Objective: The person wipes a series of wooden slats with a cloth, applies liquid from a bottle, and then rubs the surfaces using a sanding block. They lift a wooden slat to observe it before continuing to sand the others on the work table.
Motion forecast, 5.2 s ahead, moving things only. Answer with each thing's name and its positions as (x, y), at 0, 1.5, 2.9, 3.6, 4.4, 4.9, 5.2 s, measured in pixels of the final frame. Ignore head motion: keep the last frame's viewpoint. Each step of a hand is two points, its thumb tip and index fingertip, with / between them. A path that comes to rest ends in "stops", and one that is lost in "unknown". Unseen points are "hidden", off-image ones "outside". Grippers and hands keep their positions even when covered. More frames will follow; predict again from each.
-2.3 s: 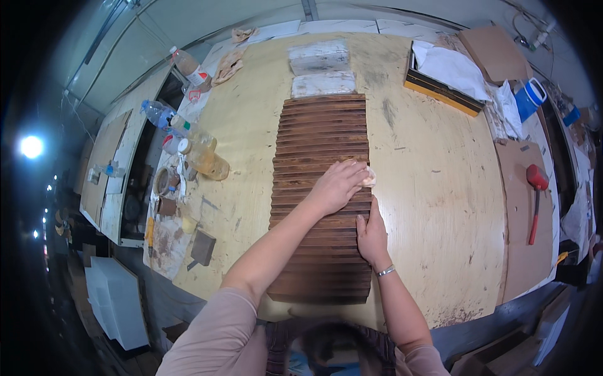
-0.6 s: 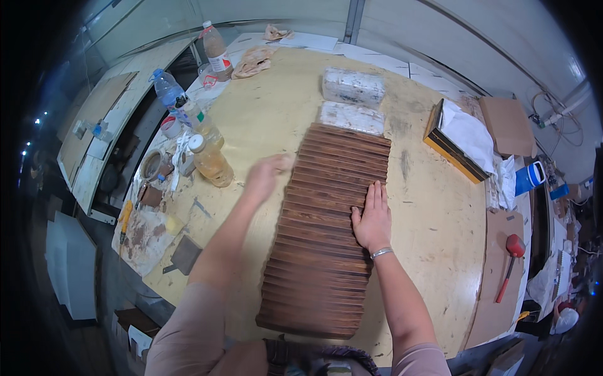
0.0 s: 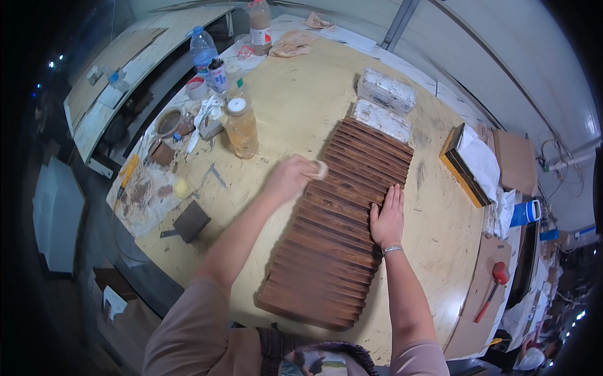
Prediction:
stained white cloth: (318, 170) (282, 240) (248, 274) (231, 262) (222, 236) (296, 180) (296, 180)
left hand: (297, 173)/(303, 167) (276, 260)/(283, 257) (257, 288)/(259, 282) (265, 290)/(260, 278) (241, 228)/(245, 218) (351, 137)/(348, 122) (359, 145)/(350, 127)
right hand: (375, 205)/(394, 186) (300, 317)/(318, 275) (320, 319)/(345, 279) (319, 318)/(344, 279) (297, 322)/(309, 320) (298, 318)/(308, 324) (300, 314)/(310, 320)

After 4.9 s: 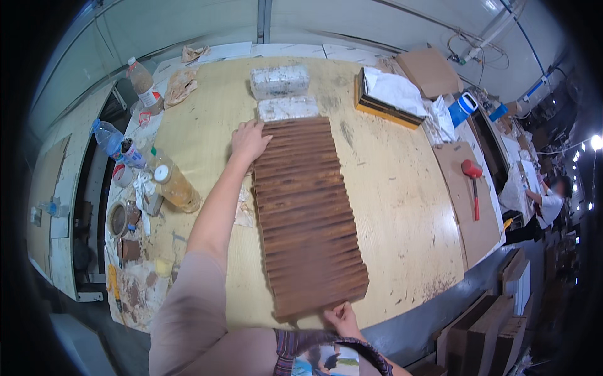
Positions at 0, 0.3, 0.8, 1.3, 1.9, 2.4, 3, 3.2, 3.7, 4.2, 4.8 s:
stack of brown wooden slats: (303, 209) (303, 209) (319, 232) (315, 255) (323, 224) (309, 217) (310, 208) (308, 212) (311, 209) (312, 218) (315, 220)
white wrapped brick: (288, 108) (288, 108) (288, 108) (288, 108) (288, 108) (288, 108) (292, 120) (296, 123) (291, 124) stops
left hand: (269, 139)/(259, 128) (279, 141)/(264, 130) (269, 196)/(248, 194) (290, 308)/(300, 316) (308, 288)/(314, 287) (276, 142)/(266, 132) (287, 121)/(279, 109) (276, 132)/(269, 118) (266, 217)/(255, 201) (272, 207)/(255, 191) (275, 276)/(269, 254)
right hand: (323, 312)/(335, 311) (323, 308)/(334, 307) (372, 264)/(376, 261) (349, 192)/(353, 178) (325, 148)/(331, 132) (333, 152)/(334, 140) (329, 144)/(331, 133) (328, 143)/(331, 133) (353, 177)/(354, 166) (349, 189)/(349, 181) (371, 243)/(371, 228)

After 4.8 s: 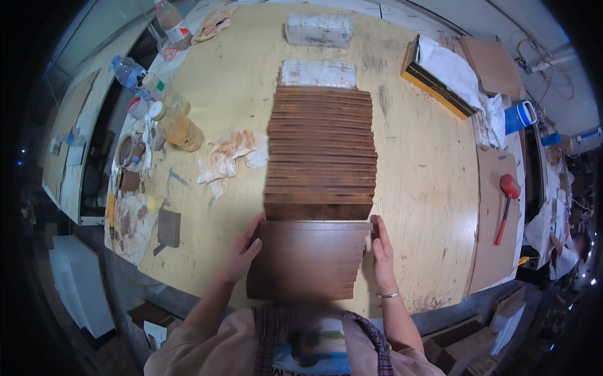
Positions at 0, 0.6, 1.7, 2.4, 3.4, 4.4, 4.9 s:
single dark wooden slat: hidden hidden (320, 181) (322, 181) (334, 207) (336, 234) (339, 234)
left hand: (260, 237)/(260, 211) (269, 210)/(255, 186) (265, 175)/(262, 173) (268, 177)/(264, 174) (258, 182)/(255, 163) (269, 217)/(267, 195) (271, 232)/(272, 209)
right hand: (375, 232)/(381, 214) (361, 220)/(376, 201) (370, 181)/(372, 185) (372, 180)/(374, 178) (365, 198)/(377, 184) (384, 213)/(382, 200) (396, 202)/(383, 198)

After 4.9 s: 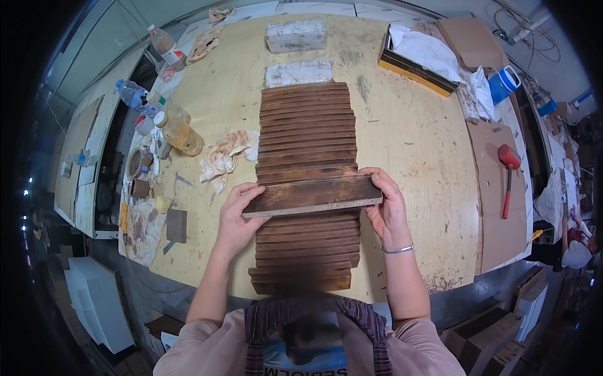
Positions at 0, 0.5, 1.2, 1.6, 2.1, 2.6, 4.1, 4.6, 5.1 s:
stained white cloth: (227, 156) (227, 156) (227, 156) (227, 156) (227, 156) (223, 165) (211, 212) stops
stack of brown wooden slats: (308, 177) (308, 177) (308, 177) (308, 177) (308, 177) (308, 177) (308, 196) (309, 192) (306, 184)
single dark wooden slat: (312, 196) (309, 191) (298, 175) (220, 109) (215, 93) stops
left hand: (264, 215)/(263, 192) (259, 214)/(266, 218) (246, 199)/(262, 198) (221, 120)/(225, 126) (228, 124)/(221, 120) (221, 165)/(220, 152) (274, 267)/(246, 245) (269, 262)/(251, 241) (174, 220)/(169, 217)
right hand: (377, 173)/(364, 170) (370, 173)/(356, 168) (358, 173)/(354, 167) (377, 191)/(373, 187) (386, 214)/(384, 210) (341, 286)/(353, 244) (340, 272)/(361, 233) (345, 254)/(364, 224) (365, 239)/(369, 220)

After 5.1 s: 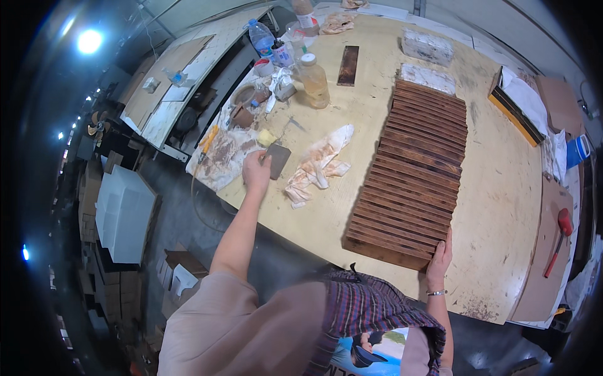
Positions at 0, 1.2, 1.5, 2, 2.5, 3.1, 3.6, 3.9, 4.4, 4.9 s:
yellow sanding sponge: (267, 137) (377, 194) (356, 188) (344, 175) (348, 167) (444, 211) (436, 224) (397, 204) (422, 236) (374, 211)
left hand: (268, 158)/(263, 154) (359, 191)/(368, 187) (336, 188)/(344, 183) (332, 176)/(334, 176) (331, 167)/(343, 167) (420, 219)/(434, 204) (406, 226)/(421, 216) (383, 214)/(391, 199) (405, 237)/(410, 221) (387, 221)/(384, 207)
right hand: (443, 240)/(450, 226) (429, 219)/(454, 196) (417, 164)/(437, 141) (425, 157)/(446, 135) (438, 163)/(461, 143) (403, 263)/(440, 231) (403, 261)/(440, 231) (402, 261)/(440, 231) stops

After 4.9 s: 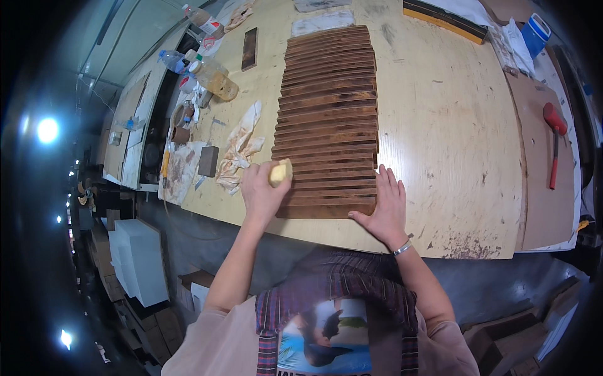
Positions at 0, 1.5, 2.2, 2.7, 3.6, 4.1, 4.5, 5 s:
yellow sanding sponge: (281, 172) (290, 180) (313, 185) (305, 174) stops
clear bottle with green label: (208, 66) (208, 66) (208, 66) (208, 66) (217, 62) (160, 153) (160, 190) (160, 180)
left hand: (307, 178)/(296, 164) (292, 191)/(281, 176) (317, 193)/(309, 174) (296, 172)/(285, 149) (234, 66)/(221, 63) (179, 167)/(164, 157) (168, 206)/(161, 193) (169, 192)/(160, 182)
right hand: (351, 213)/(378, 172) (360, 208)/(381, 157) (364, 211)/(388, 162) (370, 214)/(390, 164) (391, 227)/(411, 192) (394, 217)/(408, 189) (390, 216)/(401, 189) (396, 215)/(411, 187)

